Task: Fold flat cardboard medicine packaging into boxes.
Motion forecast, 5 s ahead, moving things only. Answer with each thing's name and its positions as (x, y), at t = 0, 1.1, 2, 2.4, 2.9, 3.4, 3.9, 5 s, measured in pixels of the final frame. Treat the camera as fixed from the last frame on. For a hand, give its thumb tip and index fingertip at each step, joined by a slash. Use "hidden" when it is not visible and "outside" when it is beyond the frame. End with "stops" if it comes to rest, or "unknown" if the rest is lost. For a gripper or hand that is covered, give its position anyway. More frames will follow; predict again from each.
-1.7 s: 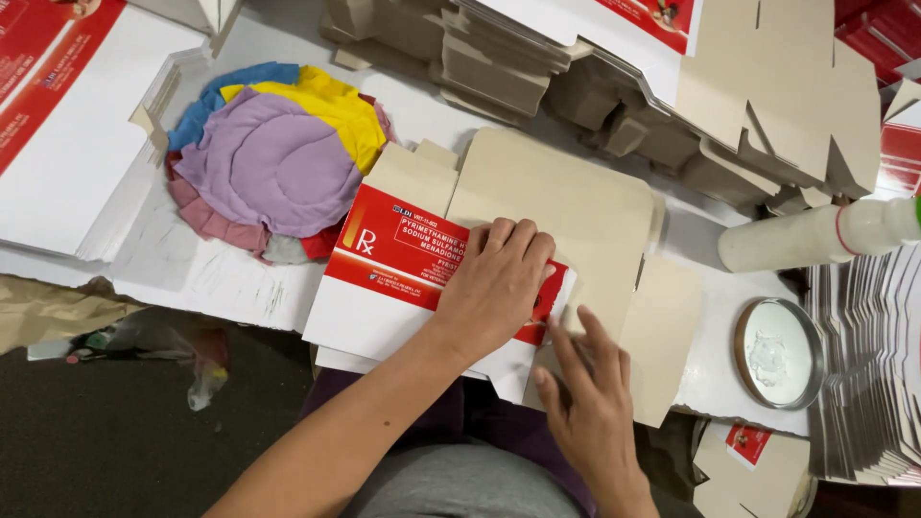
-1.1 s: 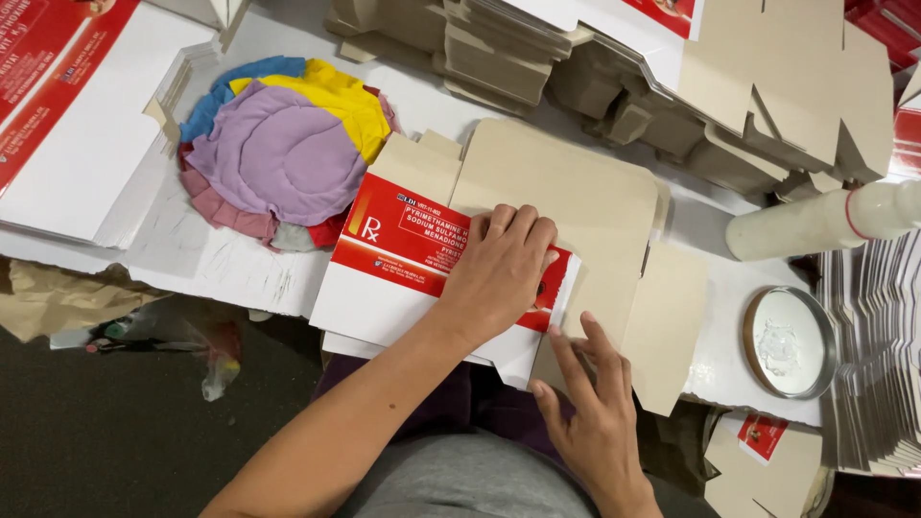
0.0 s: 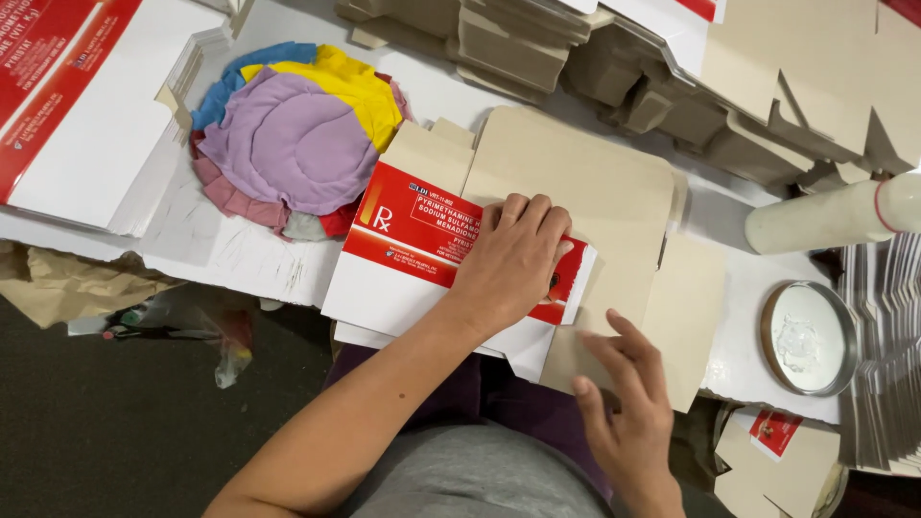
multicolored cloth pad: (299, 141) (299, 141) (299, 141) (293, 125) (461, 245) (472, 261) (490, 386) (514, 302)
stack of folded red and white cartons: (521, 259) (525, 260) (522, 249) (529, 256) (542, 255) (544, 260) (547, 267) (540, 261)
left hand: (569, 248)/(559, 231) (561, 254)/(558, 228) (564, 250)/(559, 232) (372, 138)/(365, 90) (523, 276)/(551, 235) (562, 294)/(586, 246) (532, 346)/(566, 293) (569, 284)/(583, 255)
right hand: (569, 374)/(588, 335) (729, 372)/(814, 339) (532, 331)/(619, 241) (551, 321)/(629, 242) (600, 303)/(637, 246) (600, 306)/(639, 248) (606, 311)/(640, 253) (598, 307)/(637, 250)

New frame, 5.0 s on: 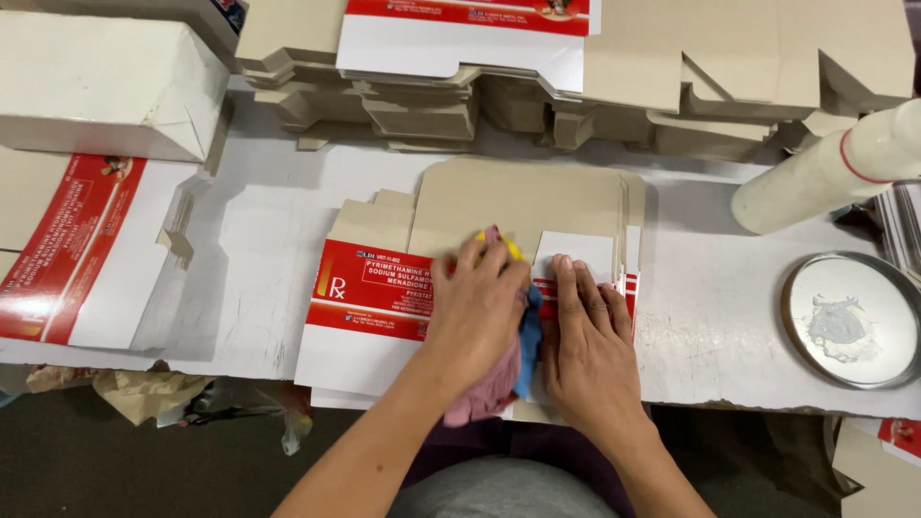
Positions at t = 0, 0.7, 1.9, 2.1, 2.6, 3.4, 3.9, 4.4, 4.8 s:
multicolored cloth pad: (492, 328) (261, 232) (246, 244) stops
stack of folded red and white cartons: (475, 288) (468, 290) (453, 352) (442, 360) (441, 362) (504, 278) (464, 287) (470, 286) (470, 291)
left hand: (519, 302)/(525, 272) (270, 222)/(259, 189) (361, 383)/(306, 357) (359, 392)/(292, 351) (365, 361)/(339, 289) (401, 290)/(349, 253) (433, 284)/(424, 253) (451, 297)/(432, 255) (449, 292)/(426, 235)
right hand: (549, 321)/(567, 258) (508, 344)/(566, 256) (577, 320)/(657, 243) (581, 319)/(650, 244) unknown

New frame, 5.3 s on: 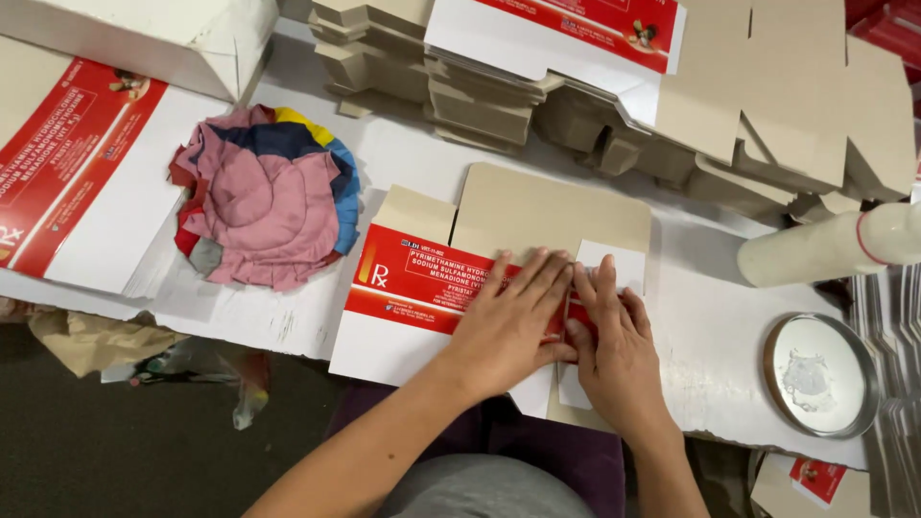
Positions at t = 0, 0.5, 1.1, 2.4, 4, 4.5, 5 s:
stack of folded red and white cartons: (497, 295) (508, 296) (499, 303) (473, 263) (567, 299) (564, 277) (189, 89)
white rectangular block: (151, 40) (151, 40) (151, 40) outside (688, 8) stops
left hand: (577, 359)/(566, 263) (578, 372)/(563, 258) (567, 402)/(554, 363) unknown
right hand: (575, 320)/(609, 258) (566, 318)/(628, 220) (589, 322)/(589, 271) (122, 57)/outside unknown

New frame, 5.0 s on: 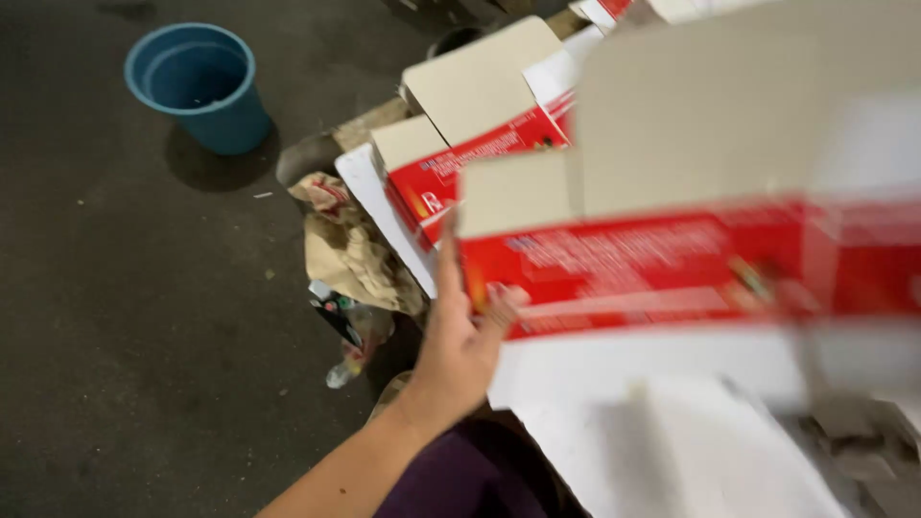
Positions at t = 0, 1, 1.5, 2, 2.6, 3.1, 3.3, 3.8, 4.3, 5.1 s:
stack of folded red and white cartons: (691, 245) (516, 175) (513, 149) (513, 165) (488, 167) (501, 148) stops
white rectangular block: outside outside (901, 354) (848, 317) (620, 95) (582, 101) stops
flat red and white carton: (905, 322) (905, 322) (905, 322) (905, 322) (905, 322) (905, 322) outside outside outside outside
left hand: (524, 297)/(476, 214) (435, 242)/(366, 194) (410, 228)/(365, 169) (410, 246)/(374, 187) (411, 243)/(370, 179) (399, 229)/(366, 176) (410, 235)/(367, 185) (629, 430)/(645, 389) (641, 394)/(659, 370) (645, 415)/(658, 399)

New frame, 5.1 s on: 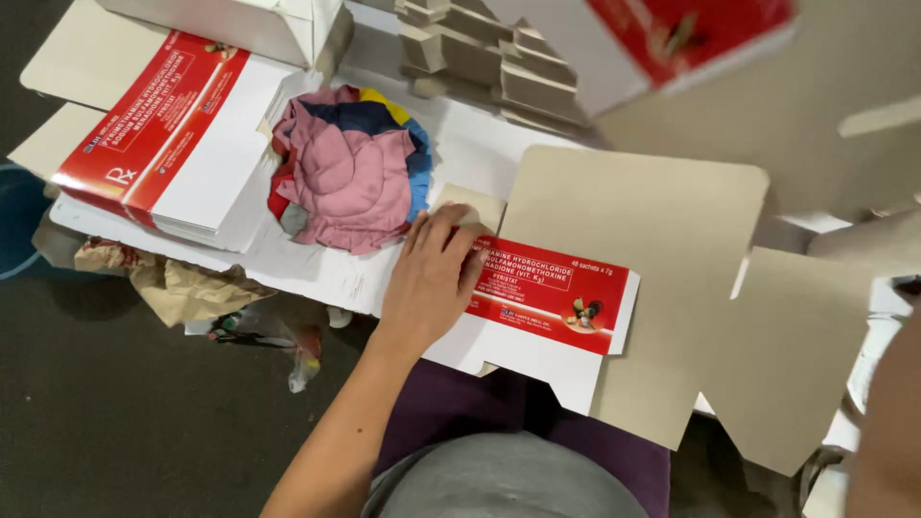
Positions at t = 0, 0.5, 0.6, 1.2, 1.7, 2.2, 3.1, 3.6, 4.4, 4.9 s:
flat red and white carton: (604, 302) (566, 301) (562, 301) (577, 294) (587, 300) (535, 295) (546, 289) stops
flat red and white carton: (740, 97) (737, 74) stops
left hand: (481, 255)/(482, 233) (484, 261)/(475, 229) (483, 259)/(473, 229) (507, 275)/(488, 237) (513, 289)/(499, 235) (573, 287)/(570, 260) (582, 292)/(578, 264) stops

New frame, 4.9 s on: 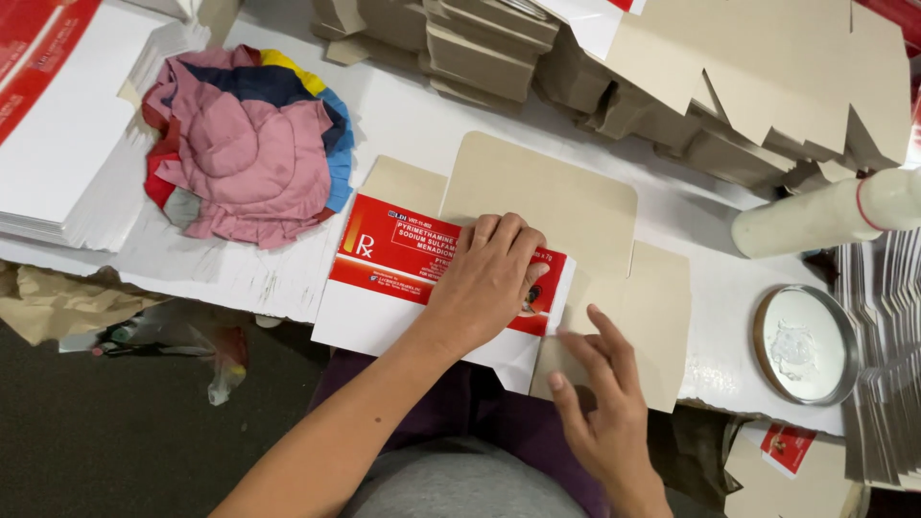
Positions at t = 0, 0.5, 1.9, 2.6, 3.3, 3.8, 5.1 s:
multicolored cloth pad: (249, 147) (249, 147) (249, 147) (249, 147) (224, 156) (519, 284) (277, 169)
left hand: (545, 268)/(534, 242) (541, 268)/(533, 241) (539, 265)/(539, 245) (546, 263)/(543, 247) (316, 159)/(306, 116) (566, 308)/(566, 254) (443, 247)/(451, 184)
right hand: (552, 370)/(563, 329) (550, 307)/(564, 270) (568, 319)/(623, 264) (511, 362)/(603, 243) (586, 301)/(622, 242) (580, 314)/(636, 248) (538, 325)/(644, 235)

